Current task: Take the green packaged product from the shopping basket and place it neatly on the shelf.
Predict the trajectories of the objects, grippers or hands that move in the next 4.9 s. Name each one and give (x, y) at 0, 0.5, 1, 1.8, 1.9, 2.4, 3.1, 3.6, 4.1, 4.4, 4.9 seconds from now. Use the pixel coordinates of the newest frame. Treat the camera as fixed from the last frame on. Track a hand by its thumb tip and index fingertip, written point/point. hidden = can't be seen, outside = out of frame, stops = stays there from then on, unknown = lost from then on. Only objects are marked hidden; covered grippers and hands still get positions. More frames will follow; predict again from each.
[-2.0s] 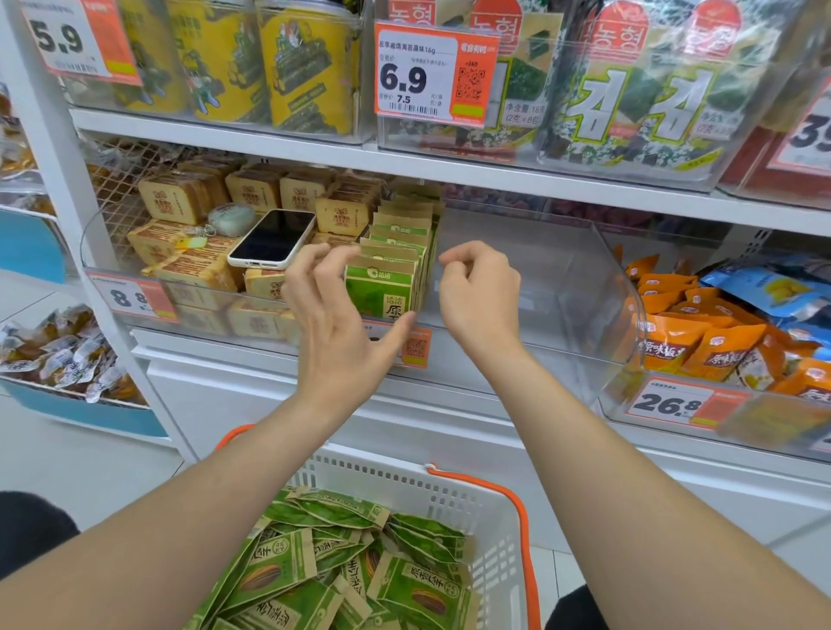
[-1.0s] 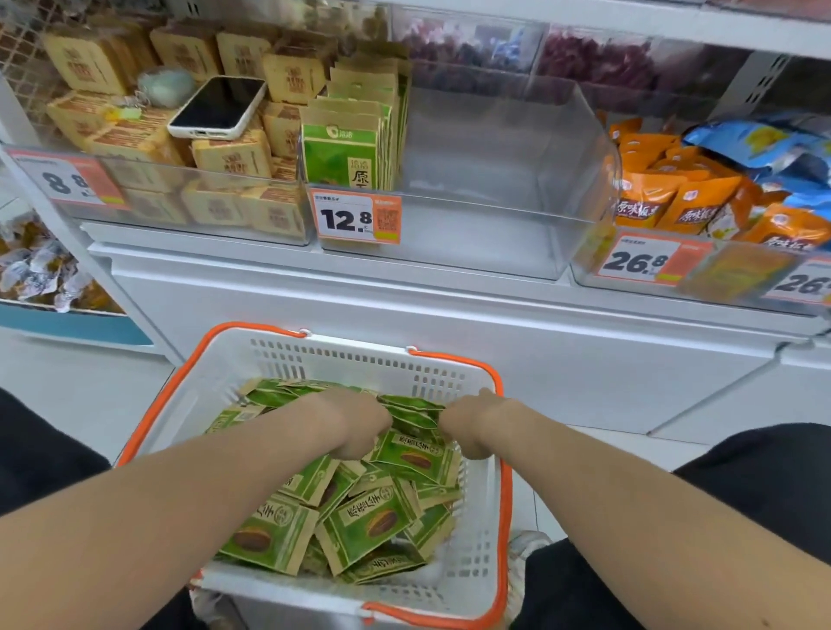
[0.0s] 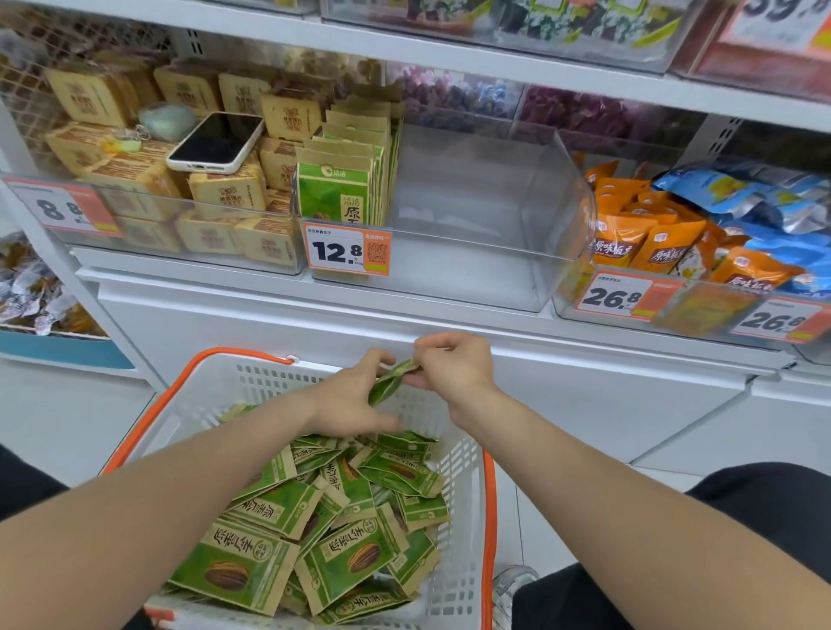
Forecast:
green sunflower seed packet: (391, 381) (394, 345) (399, 318) (414, 242) (408, 228) (458, 177) (425, 169) (426, 154) stops
left hand: (409, 422)/(401, 364) (381, 298)/(408, 307) (381, 268)/(410, 287) (382, 175)/(408, 214) (381, 158)/(395, 207) (395, 201)/(347, 117) (379, 184)/(360, 135) (380, 183)/(360, 131) (398, 191)/(360, 127) (392, 202)/(386, 178) (378, 401)/(381, 401)
right hand: (421, 361)/(414, 351) (425, 302)/(419, 324) (434, 280)/(428, 287) (440, 203)/(436, 203) (441, 185)/(451, 186) (489, 132)/(496, 149) (444, 161)/(445, 149) (430, 160)/(438, 145) (434, 189)/(436, 165) (441, 187)/(438, 184) (454, 395)/(458, 393)

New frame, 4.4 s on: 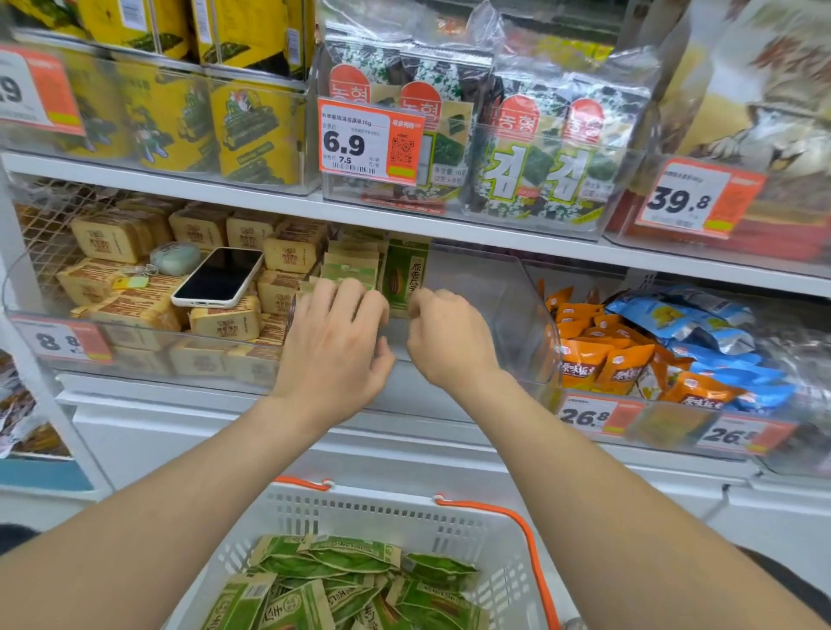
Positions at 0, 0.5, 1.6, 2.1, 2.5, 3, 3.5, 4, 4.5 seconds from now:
green sunflower seed packet: hidden hidden (394, 529) (397, 502) (387, 512) (391, 500) (421, 447) (432, 320) (421, 284)
left hand: (379, 340)/(373, 321) (361, 531)/(364, 529) (400, 506)/(390, 490) (382, 458)/(373, 491) (377, 471)/(372, 498) (381, 453)/(379, 458) (396, 410)/(397, 421) (371, 345)/(359, 297) (368, 324)/(332, 275)
right hand: (422, 320)/(419, 316) (440, 524)/(444, 520) (427, 519)/(453, 530) (417, 481)/(417, 492) (403, 501)/(421, 486) (410, 495)/(411, 475) (423, 436)/(435, 424) (446, 310)/(457, 305) (427, 291)/(436, 280)

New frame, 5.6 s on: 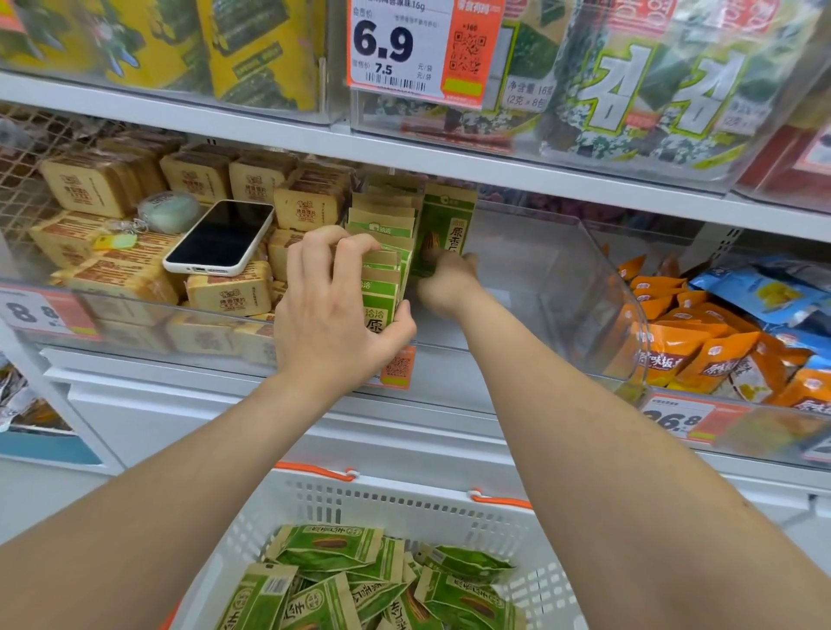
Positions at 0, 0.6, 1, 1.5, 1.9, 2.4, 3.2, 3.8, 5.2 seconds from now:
green sunflower seed packet: outside outside outside outside outside outside (425, 510) (444, 460) (441, 253)
left hand: (401, 307)/(365, 251) (400, 305)/(362, 251) (398, 334)/(391, 311) (303, 616)/(314, 608) outside outside (381, 423)/(386, 458) (405, 380)/(413, 416) (400, 306)/(360, 239)
right hand: (424, 282)/(423, 258) (425, 292)/(430, 289) (460, 352)/(453, 349) (458, 596)/(463, 611) (425, 628)/outside outside (440, 473)/(438, 477) (468, 411)/(458, 410) (451, 259)/(467, 244)

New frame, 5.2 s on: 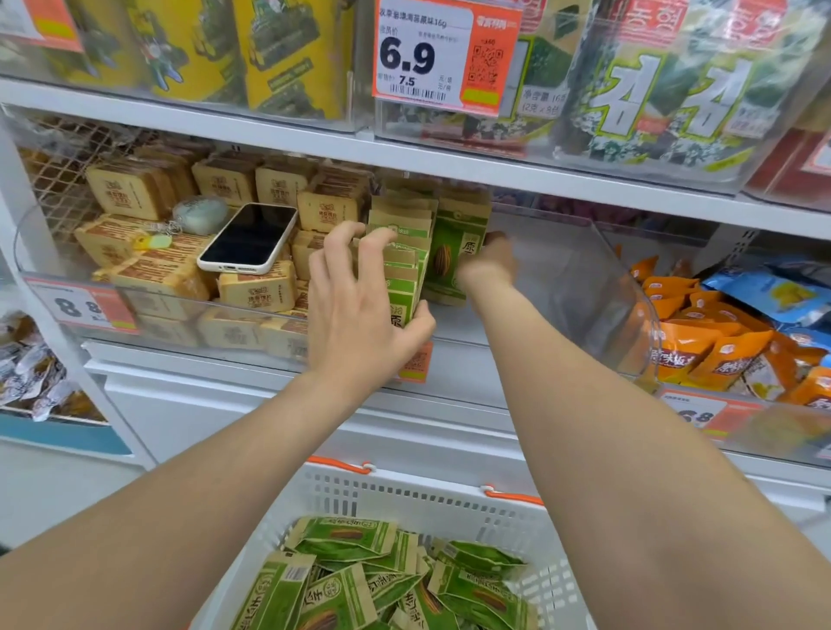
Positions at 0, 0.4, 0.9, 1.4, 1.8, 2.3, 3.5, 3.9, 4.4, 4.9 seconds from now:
green sunflower seed packet: (335, 605) (335, 605) (335, 605) (335, 605) (335, 605) (327, 621) (412, 540) (412, 497) (411, 462) (490, 329)
left hand: (418, 303)/(380, 240) (418, 304)/(381, 247) (418, 306)/(382, 248) (419, 368)/(416, 355) (360, 539)/(357, 541) (292, 629)/(296, 627) (420, 502)/(425, 510) (420, 493)/(424, 497) (384, 416)/(413, 448) (442, 337)/(427, 310)
right hand: (465, 259)/(481, 245) (446, 273)/(442, 267) (450, 286)/(450, 280) (479, 321)/(467, 321) (434, 529)/(428, 526) (421, 610)/(414, 622) (428, 501)/(433, 487) (472, 454)/(456, 473) (441, 455)/(443, 455) (513, 327)/(497, 345)

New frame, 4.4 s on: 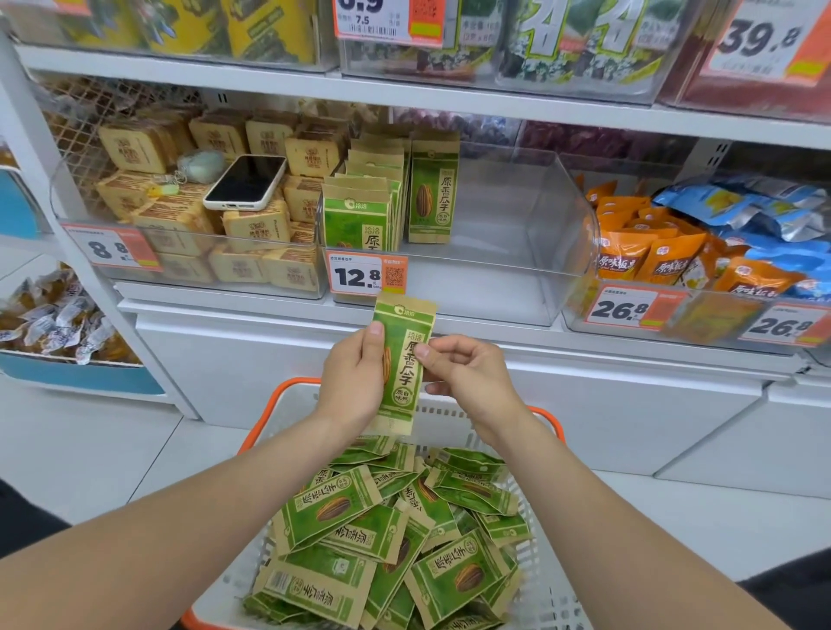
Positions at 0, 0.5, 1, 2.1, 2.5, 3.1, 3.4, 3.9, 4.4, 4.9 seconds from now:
green sunflower seed packet: (397, 365) (453, 242) (457, 201) (431, 197) stops
green sunflower seed packet: (327, 507) (327, 507) (327, 507) (327, 507) (327, 507) (327, 507) (332, 510) (383, 487) (406, 413) (417, 401)
left hand: (370, 321)/(397, 348) (408, 243)/(395, 223) (399, 239)/(382, 179) (409, 228)/(374, 177) (408, 245)/(411, 233) (362, 442)/(362, 450) (344, 519)/(339, 489) (384, 526)/(386, 467) (398, 375)/(375, 379) (419, 337)/(395, 361)
right hand: (419, 351)/(423, 355) (464, 228)/(455, 249) (465, 198)/(480, 198) (417, 234)/(414, 218) (459, 213)/(443, 207) (442, 424)/(425, 421) (437, 465)/(423, 470) (422, 461)/(405, 448) (442, 419)/(437, 415) (406, 367)/(404, 368)

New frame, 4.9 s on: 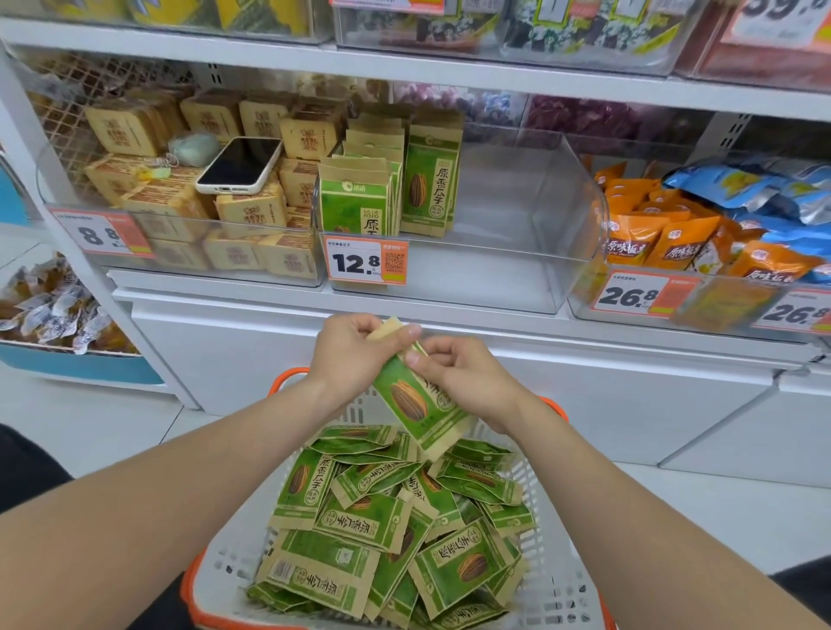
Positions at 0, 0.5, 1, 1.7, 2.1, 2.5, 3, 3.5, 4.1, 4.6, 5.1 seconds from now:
green sunflower seed packet: (418, 391) (424, 304) (465, 191) (435, 185) (431, 183) stops
green sunflower seed packet: hidden hidden hidden hidden hidden hidden (390, 446) (390, 446) (403, 446) (421, 420) (439, 413)
left hand: (420, 325)/(396, 350) (396, 236)/(392, 290) (381, 212)/(371, 162) (404, 228)/(352, 147) (404, 228)/(356, 149) (404, 228)/(358, 151) (388, 226)/(379, 186) (361, 427)/(363, 428) (365, 455)/(381, 437) (412, 408)/(402, 397) (413, 373)/(406, 381)
right hand: (407, 356)/(404, 357) (455, 270)/(446, 292) (475, 158)/(474, 193) (440, 208)/(482, 160) (431, 205)/(482, 166) (432, 208)/(442, 205) (453, 190)/(451, 198) (415, 384)/(427, 392) (441, 450)/(437, 457) (455, 398)/(457, 431) (440, 447)/(420, 419)

